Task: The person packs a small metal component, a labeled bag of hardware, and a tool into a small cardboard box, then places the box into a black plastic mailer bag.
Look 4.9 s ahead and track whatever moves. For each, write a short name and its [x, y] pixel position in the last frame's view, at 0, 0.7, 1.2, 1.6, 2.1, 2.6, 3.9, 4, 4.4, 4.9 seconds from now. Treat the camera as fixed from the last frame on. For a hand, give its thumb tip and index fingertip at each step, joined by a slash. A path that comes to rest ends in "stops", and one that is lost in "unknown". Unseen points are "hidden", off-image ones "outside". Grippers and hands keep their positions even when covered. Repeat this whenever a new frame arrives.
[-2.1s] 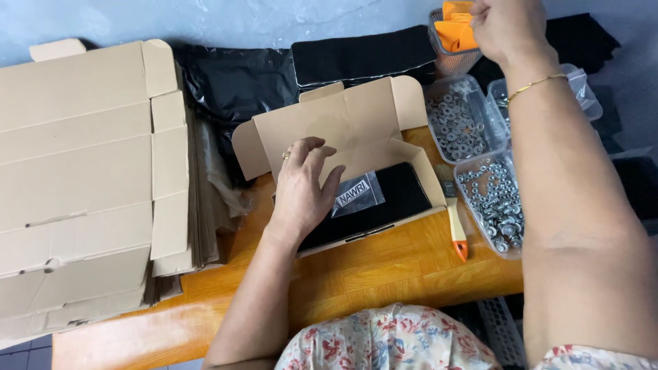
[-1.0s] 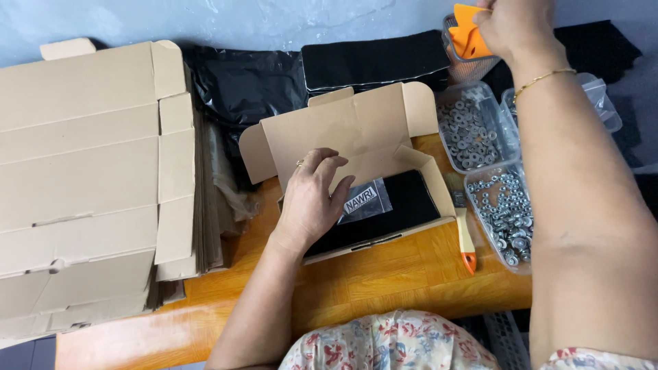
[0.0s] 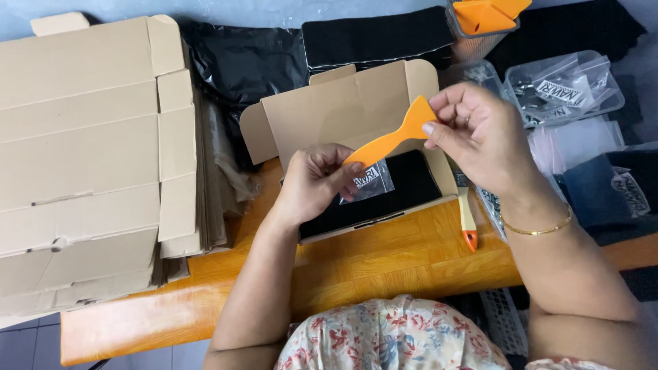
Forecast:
orange plastic scraper: [391, 140] [379, 189] [378, 193] [377, 197] [376, 197] [375, 196] [373, 194] stops
left hand: [360, 167]/[362, 164] [347, 205]/[350, 194] [336, 207]/[336, 193] [361, 212]/[355, 178] [347, 209]/[355, 188] [342, 201]/[354, 190] stops
right hand: [427, 126]/[431, 104] [400, 187]/[398, 164] [395, 189]/[395, 166] [394, 191]/[394, 167] [395, 193]/[393, 172] [391, 188]/[387, 165] [385, 178]/[385, 167] [384, 178]/[384, 166] [386, 192]/[383, 169] [385, 191]/[382, 167]

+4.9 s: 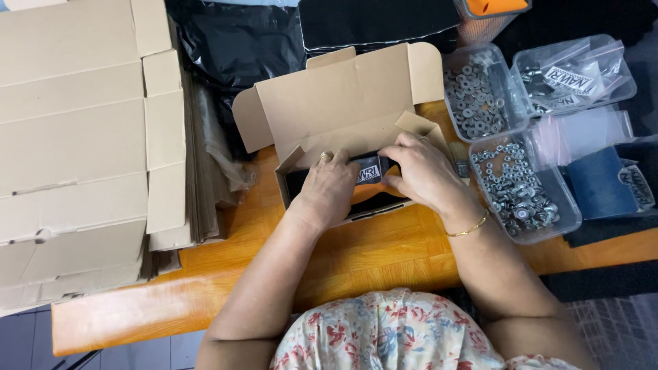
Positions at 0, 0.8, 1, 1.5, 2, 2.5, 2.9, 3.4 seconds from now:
small clear NAWRI hardware bag: [366, 172] [355, 160] stops
left hand: [340, 189]/[351, 180] [330, 171]/[322, 142] [313, 144]/[297, 130] [295, 167]/[287, 172] [299, 148]/[302, 153] [298, 132]/[297, 133] [305, 139]/[301, 138] [296, 122]/[288, 115]
right hand: [383, 180]/[381, 155] [407, 148]/[406, 127] [417, 143]/[418, 121] [419, 142]/[421, 129] [421, 128]/[418, 123] [416, 125]/[415, 113] [406, 139]/[405, 122] [405, 134]/[414, 107]

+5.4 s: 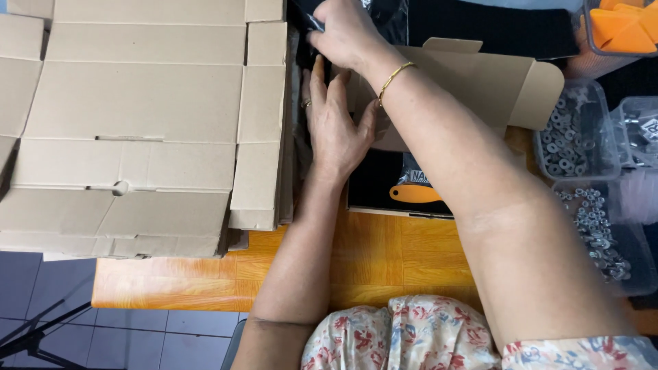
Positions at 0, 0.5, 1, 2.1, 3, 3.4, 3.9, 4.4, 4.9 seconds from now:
small cardboard box with hinged lid: [432, 141] [433, 143] [445, 148] stops
black plastic mailer bag: [344, 26] [384, 30] [453, 38] [454, 93] [492, 128] [528, 162] [511, 167] [498, 158] [485, 154]
left hand: [372, 101]/[347, 70] [367, 101]/[339, 71] [367, 100]/[351, 58] [391, 99]/[388, 95] [413, 110]/[410, 105] [425, 124]/[411, 88] [449, 146]/[448, 108] [435, 147]/[432, 98] [428, 132]/[428, 94]

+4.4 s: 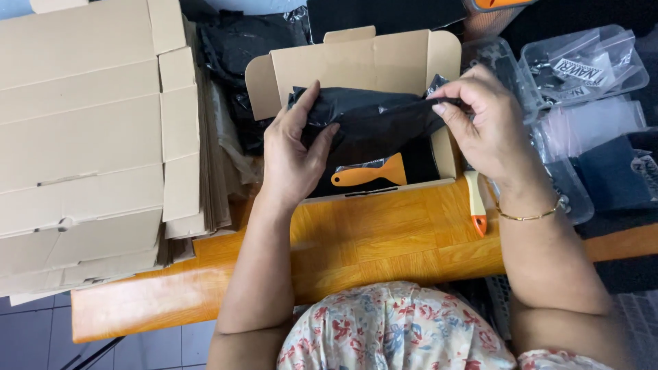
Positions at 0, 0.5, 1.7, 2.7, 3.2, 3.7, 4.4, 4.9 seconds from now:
black plastic mailer bag: [370, 121] [363, 122] [368, 156] [365, 161] [369, 162] [367, 164] [376, 168] [369, 172]
left hand: [333, 126]/[314, 83] [325, 115]/[312, 80] [329, 150]/[326, 139] [314, 156]/[311, 144] [377, 179]/[369, 141] [376, 182]/[365, 143] [374, 187]/[365, 152] [363, 153]/[358, 125]
right hand: [438, 102]/[432, 96] [421, 110]/[423, 71] [419, 140]/[415, 121] [409, 153]/[421, 148] [411, 152]/[417, 149] [399, 163]/[399, 152] [432, 127]/[430, 118] [426, 131]/[419, 123]

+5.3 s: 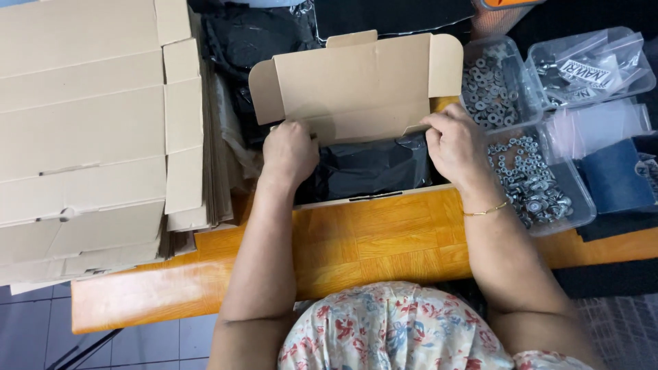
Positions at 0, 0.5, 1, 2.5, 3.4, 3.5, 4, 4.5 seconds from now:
small cardboard box with hinged lid: [361, 133] [362, 134] [359, 132] [373, 123] [378, 131] [379, 126] [369, 148] [369, 162]
left hand: [311, 142]/[303, 143] [295, 121]/[293, 122] [293, 110]/[285, 111] [249, 99]/[251, 99] [311, 123]/[292, 69] [310, 121]/[294, 65] [300, 131]/[287, 106] [306, 133]/[294, 112]
right hand: [431, 126]/[421, 122] [426, 124]/[425, 124] [428, 115]/[428, 116] [465, 91]/[515, 63] [447, 106]/[473, 98] [447, 107]/[471, 93] [441, 121]/[462, 100] [448, 168]/[464, 117]

